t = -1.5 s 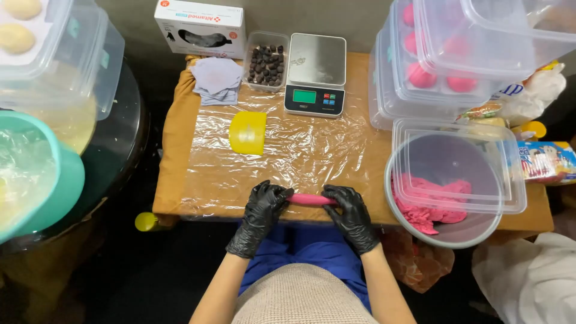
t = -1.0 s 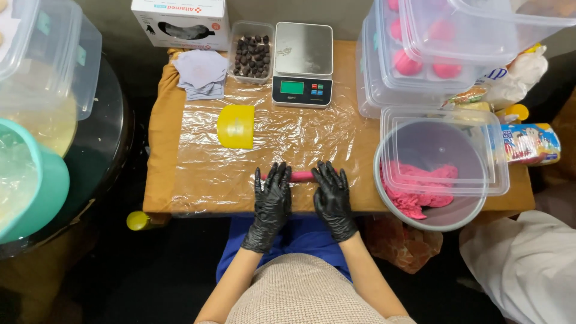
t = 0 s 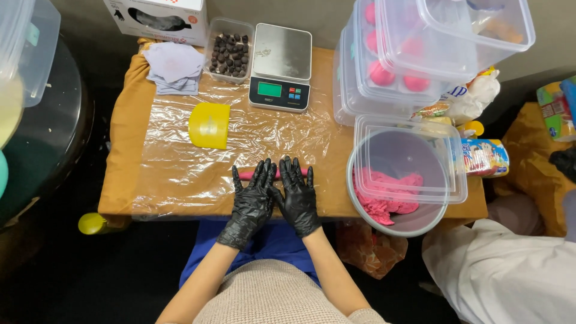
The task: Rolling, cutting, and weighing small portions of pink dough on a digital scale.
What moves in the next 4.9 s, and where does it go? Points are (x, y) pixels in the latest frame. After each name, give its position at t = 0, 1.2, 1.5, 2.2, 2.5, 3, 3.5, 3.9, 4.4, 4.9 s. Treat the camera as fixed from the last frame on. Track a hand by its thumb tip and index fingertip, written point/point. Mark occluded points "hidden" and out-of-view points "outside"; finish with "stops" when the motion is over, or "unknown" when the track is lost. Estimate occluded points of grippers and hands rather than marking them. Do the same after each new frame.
pink dough log: (275, 174) (270, 182) (271, 184) (271, 181) (271, 184) (274, 189) (274, 186) (272, 187) (272, 191) (271, 185)
left hand: (273, 194)/(275, 165) (244, 200)/(242, 177) (242, 207)/(237, 182) (277, 187)/(275, 159) (274, 199)/(272, 171) (270, 212)/(268, 183) (258, 206)/(251, 178) (244, 193)/(244, 180) (248, 195)/(244, 184) (243, 183)/(244, 176)
right hand: (272, 187)/(280, 162) (294, 197)/(303, 173) (295, 204)/(305, 179) (266, 196)/(275, 171) (269, 200)/(275, 174) (270, 213)/(283, 183) (285, 205)/(302, 176) (289, 198)/(294, 174) (291, 196)/(292, 185) (292, 188)/(294, 180)

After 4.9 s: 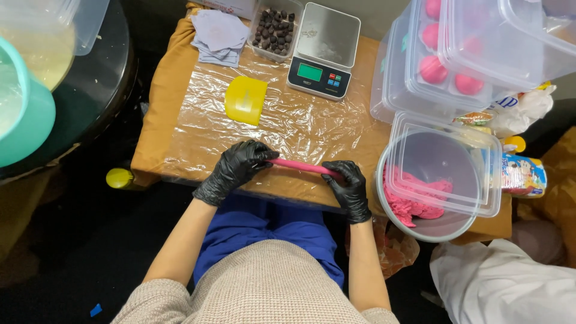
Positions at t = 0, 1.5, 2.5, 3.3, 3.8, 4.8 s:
pink dough log: (301, 167) (300, 150) (299, 150) (303, 152) (300, 147) (297, 152)
left hand: (273, 161)/(275, 154) (304, 167)/(311, 140) (276, 159)/(265, 131) (318, 172)/(318, 145) (321, 164)/(330, 137) (240, 121)/(229, 103)
right hand: (320, 173)/(325, 165) (304, 167)/(318, 144) (310, 170)/(334, 147) (325, 168)/(344, 148) (322, 158)/(339, 139) (337, 171)/(358, 157)

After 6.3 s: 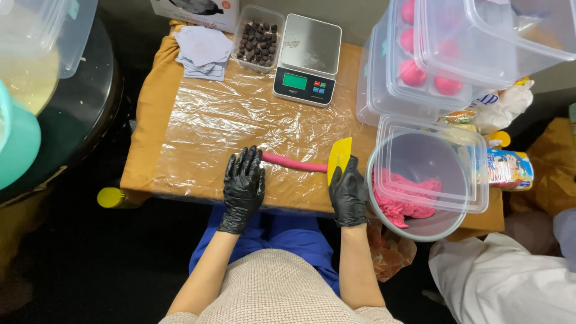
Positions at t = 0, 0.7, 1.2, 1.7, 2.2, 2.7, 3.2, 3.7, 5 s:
pink dough log: (298, 165) (296, 164) (295, 163) (291, 162) (291, 163) (290, 164) (287, 162) (280, 161) (274, 159)
yellow dough scraper: (339, 158) (332, 152) (333, 154) (325, 160) (315, 157) (318, 164) (303, 146) (295, 152) (282, 152)
left hand: (262, 169)/(260, 151) (259, 169)/(259, 150) (259, 169)/(258, 150) (258, 170)/(258, 150) (258, 172)/(258, 152) (258, 171)/(258, 152) (258, 171)/(257, 152) (243, 168)/(236, 151) (243, 168)/(233, 152)
right hand: (365, 174)/(345, 166) (325, 171)/(342, 150) (331, 166)/(347, 153) (322, 180)/(335, 161) (311, 175)/(327, 156) (315, 177)/(330, 162) (301, 169)/(313, 149) (294, 169)/(308, 151) (281, 165)/(294, 151)

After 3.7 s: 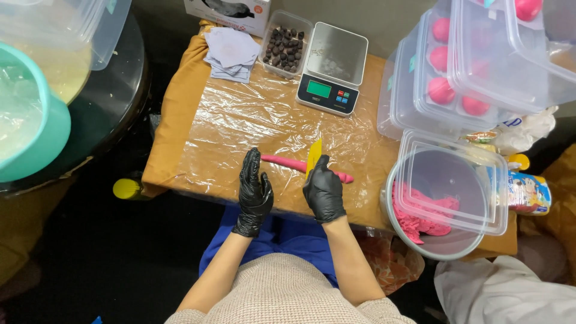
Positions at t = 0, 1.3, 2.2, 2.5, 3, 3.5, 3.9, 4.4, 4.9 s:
yellow dough scraper: (314, 157) (304, 157) (288, 148) (279, 146) (297, 121) (244, 103) stops
left hand: (264, 171)/(260, 153) (264, 170)/(257, 154) (259, 171)/(252, 154) (258, 170)/(252, 153) (260, 172)/(250, 155) (269, 170)/(257, 153) (282, 169)/(280, 145) (285, 168)/(283, 154) (263, 152)/(259, 141)
right hand: (312, 175)/(327, 158) (302, 170)/(315, 158) (287, 163)/(300, 149) (278, 170)/(289, 147) (297, 132)/(311, 117) (278, 129)/(287, 107) (296, 175)/(302, 149) (290, 174)/(291, 163) (293, 174)/(295, 165)

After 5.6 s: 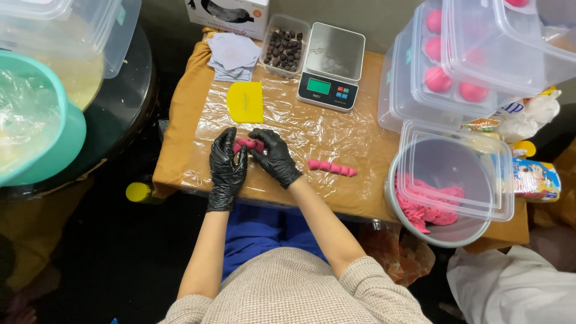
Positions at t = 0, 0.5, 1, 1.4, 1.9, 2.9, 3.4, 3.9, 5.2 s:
pink dough log: (332, 168) (329, 166) (335, 169) (341, 170) (335, 157) (274, 149) stops
short pink dough segment: hidden hidden hidden (313, 163) (253, 152) stops
left hand: (244, 146)/(234, 129) (310, 173)/(311, 153) (333, 160)/(327, 152) (318, 165)/(315, 157) (256, 157)/(257, 140) (268, 158)/(271, 148) stops
right hand: (250, 151)/(253, 137) (333, 174)/(344, 154) (333, 173)/(336, 158) (335, 173)/(338, 164) (327, 160)/(334, 151) (338, 89)/(350, 93) (337, 90)/(353, 92) (334, 88)/(350, 90) (340, 84)/(351, 91)

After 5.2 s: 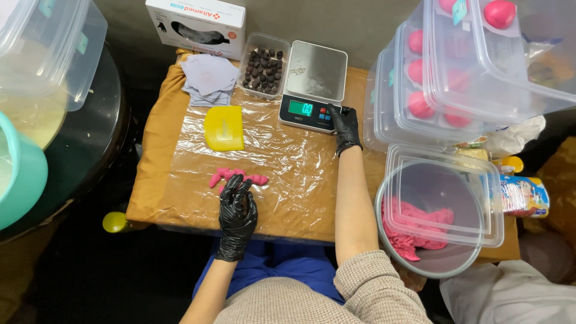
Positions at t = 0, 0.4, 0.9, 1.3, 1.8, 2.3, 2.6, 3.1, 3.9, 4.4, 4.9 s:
left hand: (247, 190)/(250, 179) (248, 190)/(250, 179) (247, 191)/(250, 180) (247, 190)/(250, 180) (247, 189)/(252, 181) (272, 195)/(282, 188) (269, 190)/(277, 182) (265, 187)/(271, 178) (212, 186)/(197, 174) stops
right hand: (324, 104)/(336, 109) (322, 103)/(336, 109) (324, 104)/(337, 109) (335, 115)/(350, 110) (266, 214)/(268, 194) (269, 213)/(269, 196) (267, 212)/(268, 195) (267, 212)/(268, 196) (266, 188)/(268, 172) (238, 174)/(239, 163) (297, 103)/(300, 102)

